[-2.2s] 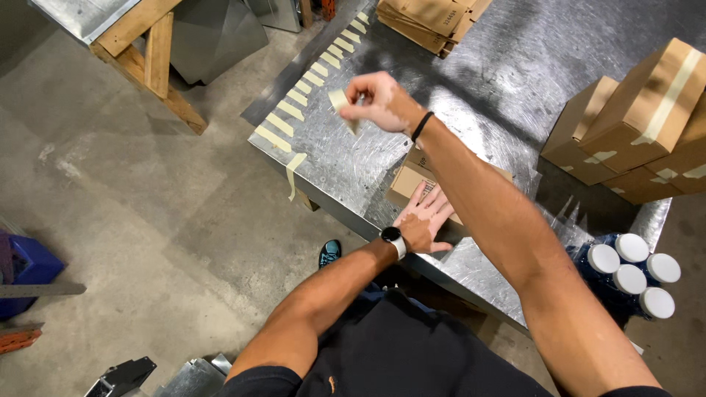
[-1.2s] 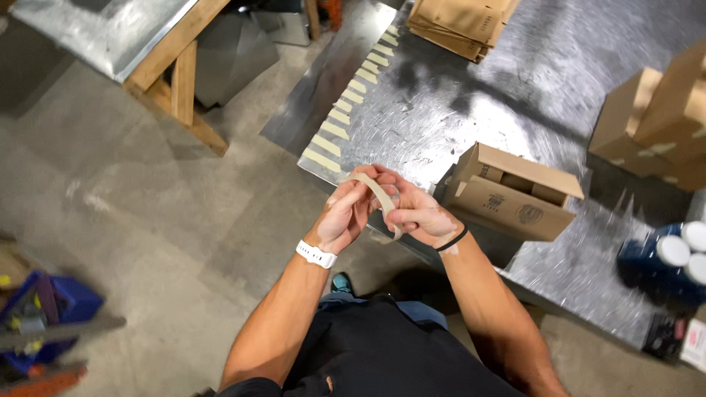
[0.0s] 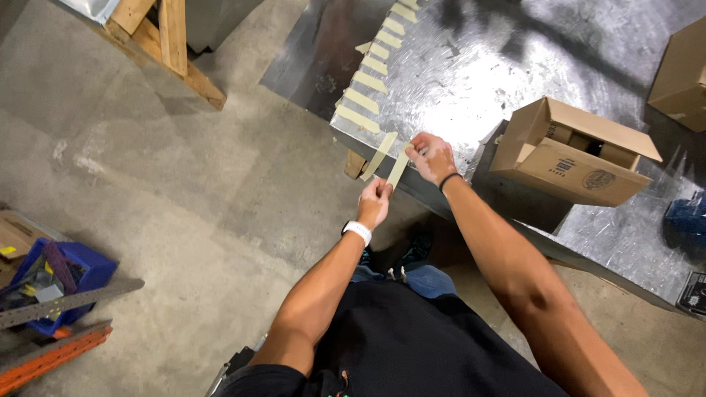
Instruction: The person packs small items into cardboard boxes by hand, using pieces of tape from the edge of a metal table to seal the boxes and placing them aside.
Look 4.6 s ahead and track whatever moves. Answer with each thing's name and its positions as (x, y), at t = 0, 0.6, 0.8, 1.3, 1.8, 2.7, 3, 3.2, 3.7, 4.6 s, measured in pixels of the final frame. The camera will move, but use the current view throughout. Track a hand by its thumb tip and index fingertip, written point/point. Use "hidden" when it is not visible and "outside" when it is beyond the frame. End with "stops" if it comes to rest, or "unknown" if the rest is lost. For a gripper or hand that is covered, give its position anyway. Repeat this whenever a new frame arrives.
small brown cardboard box: (576, 154) (576, 154) (576, 154) (576, 154) (578, 154) (609, 156) (623, 152) (611, 150) (603, 139) (599, 142)
strip of masking tape: (398, 168) (393, 160) (394, 159) (397, 150) stops
small black and white grit cloth box: hidden hidden hidden hidden hidden (566, 156) (566, 156) (539, 158) (674, 138) outside
left hand: (391, 186)/(391, 189) (387, 175)/(386, 179) (386, 181)/(381, 182) (398, 222)/(384, 219) (563, 141)/(561, 128) (617, 143)/(630, 94) (601, 137)/(635, 102) (589, 135)/(625, 91) (575, 126)/(607, 81) (586, 130)/(611, 87)
right hand: (405, 151)/(409, 148) (400, 145)/(407, 143) (408, 145)/(419, 145) (422, 129)/(440, 140) (638, 174)/(639, 177) (639, 199)/(676, 187) (568, 179)/(571, 163) (518, 171)/(530, 166) (663, 140)/(657, 112) outside

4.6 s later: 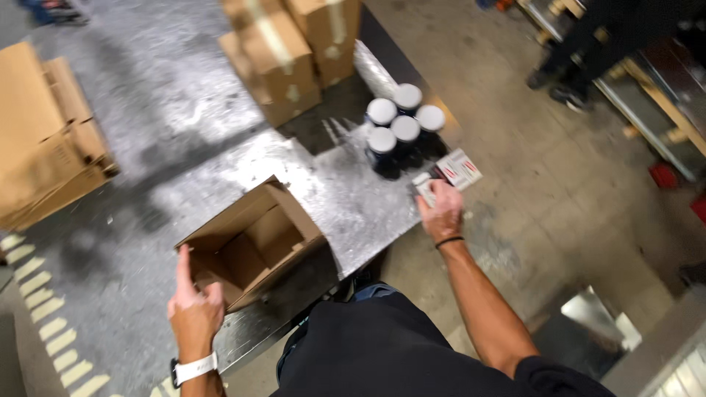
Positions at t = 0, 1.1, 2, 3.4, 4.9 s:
small brown cardboard box: (252, 243) (256, 239) (251, 214) (284, 223) (275, 227)
strip of masking tape: hidden hidden (196, 209) (134, 386) outside
left hand: (211, 288)/(187, 244) (212, 284)/(178, 242) (175, 273)/(156, 260) (185, 287)/(173, 282) (230, 366)/(236, 365)
right hand: (420, 197)/(429, 190) (409, 193)/(425, 179) (311, 184)/(303, 179) (283, 267)/(251, 219) (191, 367)/(192, 358)

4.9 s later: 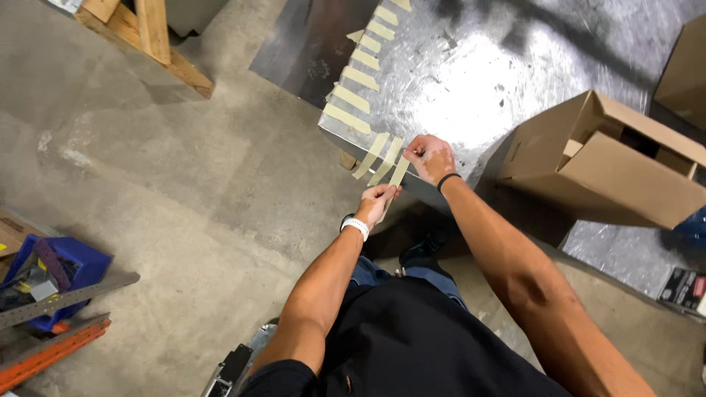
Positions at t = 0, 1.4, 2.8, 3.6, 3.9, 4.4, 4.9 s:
small brown cardboard box: (601, 163) (601, 163) (606, 126) (541, 139) (546, 133) (603, 66) outside
strip of masking tape: (397, 176) (407, 159) stops
left hand: (400, 186)/(401, 190) (524, 152)/(508, 158) (588, 94)/(589, 61) (538, 206)/(551, 177) (553, 203)/(544, 201) (563, 122)/(561, 123) outside
right hand: (402, 156)/(406, 153) outside (672, 180)/(694, 168) (547, 193)/(552, 213) (562, 189)/(545, 187) (630, 149)/(610, 143) (601, 186)/(570, 180)

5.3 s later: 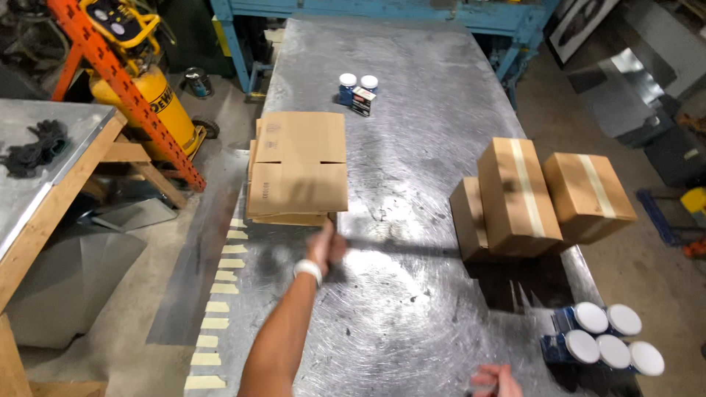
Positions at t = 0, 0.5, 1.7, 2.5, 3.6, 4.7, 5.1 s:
long brown cardboard box: (517, 196) (511, 190) (434, 358) (441, 368) (441, 364) stops
strip of masking tape: (526, 189) (520, 184) (438, 361) (450, 372) (606, 372) outside outside
left hand: (326, 226)/(336, 241) (396, 376)/outside (361, 369)/(359, 360) (384, 381)/(379, 381) outside/(406, 362) outside outside
right hand: (508, 356)/(480, 360) (496, 231)/(555, 223) (501, 384)/(519, 355) outside outside outside outside

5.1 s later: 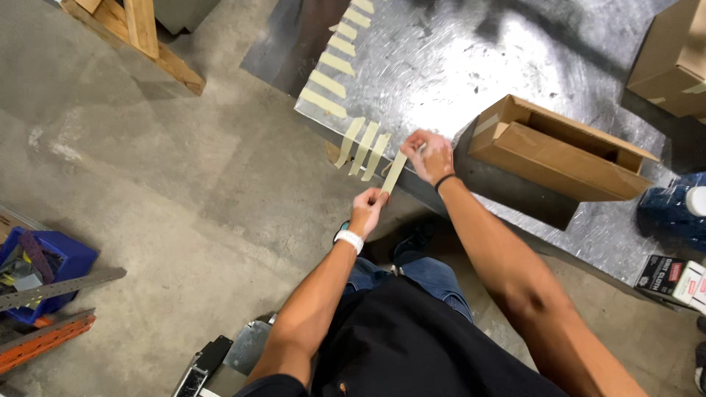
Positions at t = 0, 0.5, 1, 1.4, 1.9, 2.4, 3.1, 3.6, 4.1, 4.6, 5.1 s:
long brown cardboard box: (563, 150) (563, 150) (563, 150) (563, 150) (568, 159) (567, 156) (559, 154) (552, 157) (544, 155) (556, 163) (536, 156)
strip of masking tape: (394, 173) (394, 162) (394, 158) (399, 150) stops
small black and white grit cloth box: hidden hidden hidden hidden hidden (514, 150) (514, 150) (514, 150) (514, 150) (504, 147) (624, 153)
left hand: (388, 195)/(388, 199) (387, 182)/(389, 185) (390, 178)/(389, 181) (370, 223)/(352, 221) (543, 135)/(540, 132) (559, 163)/(609, 107) (538, 130)/(519, 103) (534, 145)/(560, 91) (528, 107)/(537, 85) (513, 103)/(529, 88) (515, 104)/(525, 94)
right hand: (400, 147)/(406, 145) (400, 142)/(405, 139) (393, 145)/(423, 134) (456, 198)/(468, 213) (668, 190)/(663, 190) (611, 206)/(637, 139) (625, 197)/(671, 174) (588, 204)/(661, 141) (584, 204)/(639, 141) (514, 140)/(531, 145) (661, 156)/(689, 150)

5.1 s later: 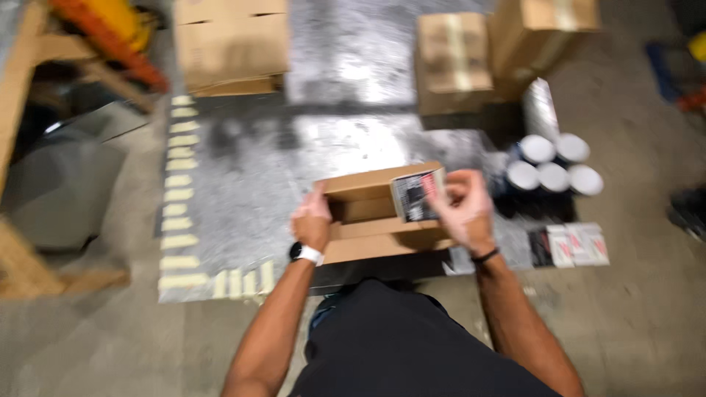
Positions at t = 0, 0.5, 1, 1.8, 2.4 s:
long brown cardboard box: (381, 213) (387, 211) (384, 212) (385, 209) (381, 190)
small black and white grit cloth box: (418, 195) (533, 244) stops
left hand: (323, 200)/(327, 186) (329, 195)/(332, 180) (327, 197)/(328, 178) (293, 190)/(305, 197) (301, 230)/(294, 221)
right hand: (426, 200)/(445, 181) (530, 253)/(554, 241) (542, 265)/(550, 256) (461, 167)/(453, 190) (444, 202)/(457, 188)

